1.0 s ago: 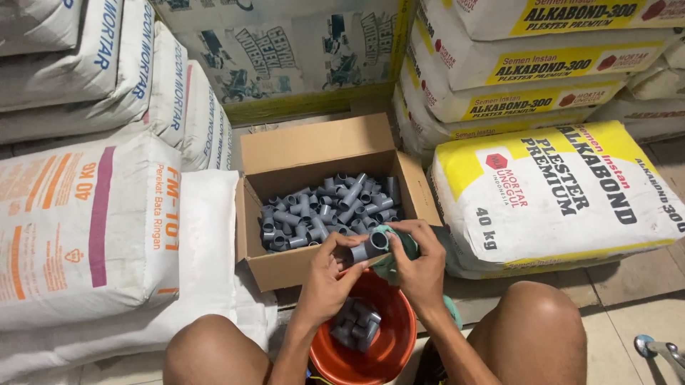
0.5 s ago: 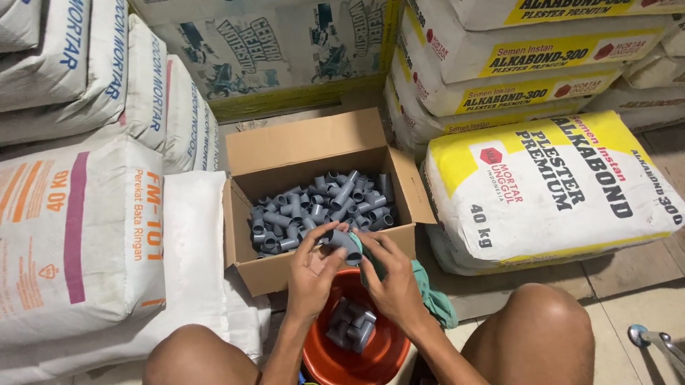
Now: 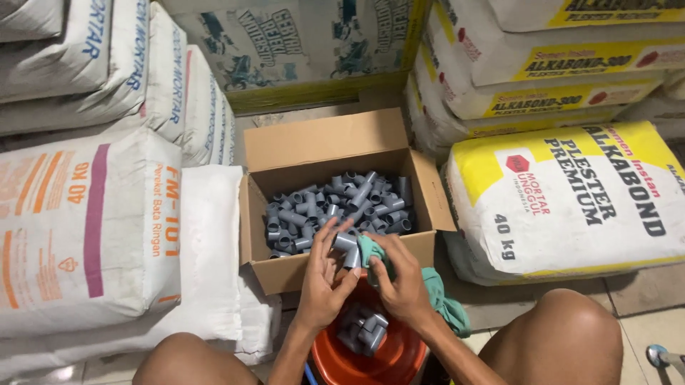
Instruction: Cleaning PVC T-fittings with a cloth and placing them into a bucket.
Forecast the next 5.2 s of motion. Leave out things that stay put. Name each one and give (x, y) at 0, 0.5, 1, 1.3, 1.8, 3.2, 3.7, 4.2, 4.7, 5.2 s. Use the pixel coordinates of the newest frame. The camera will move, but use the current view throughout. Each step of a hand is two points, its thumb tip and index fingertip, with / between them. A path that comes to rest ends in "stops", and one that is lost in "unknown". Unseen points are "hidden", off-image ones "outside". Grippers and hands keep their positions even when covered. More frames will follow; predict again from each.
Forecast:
gray PVC T-fitting: (347, 248) (343, 265) (347, 280) (335, 283) (339, 276) (327, 286) (338, 289) (354, 298) (304, 281) (340, 280)
green cleaning cloth: (430, 287) (374, 280) (417, 288) (387, 283) (418, 297) (405, 298) (417, 300) (416, 297) (411, 273) (427, 299)
left hand: (360, 267)/(337, 218) (336, 285)/(343, 252) (350, 314)/(348, 261) (340, 290)/(336, 272) (339, 288)/(341, 269) (334, 297)/(318, 276) (339, 305)/(325, 266) (336, 312)/(344, 287) (309, 288)/(295, 284) (347, 304)/(328, 268)
right hand: (370, 257)/(364, 234) (363, 258)/(362, 241) (368, 262)/(371, 273) (394, 260)/(389, 253) (354, 293)/(351, 286) (336, 310)/(337, 286) (354, 299)/(348, 287) (363, 299)/(356, 293) (422, 260)/(420, 249) (363, 297)/(361, 282)

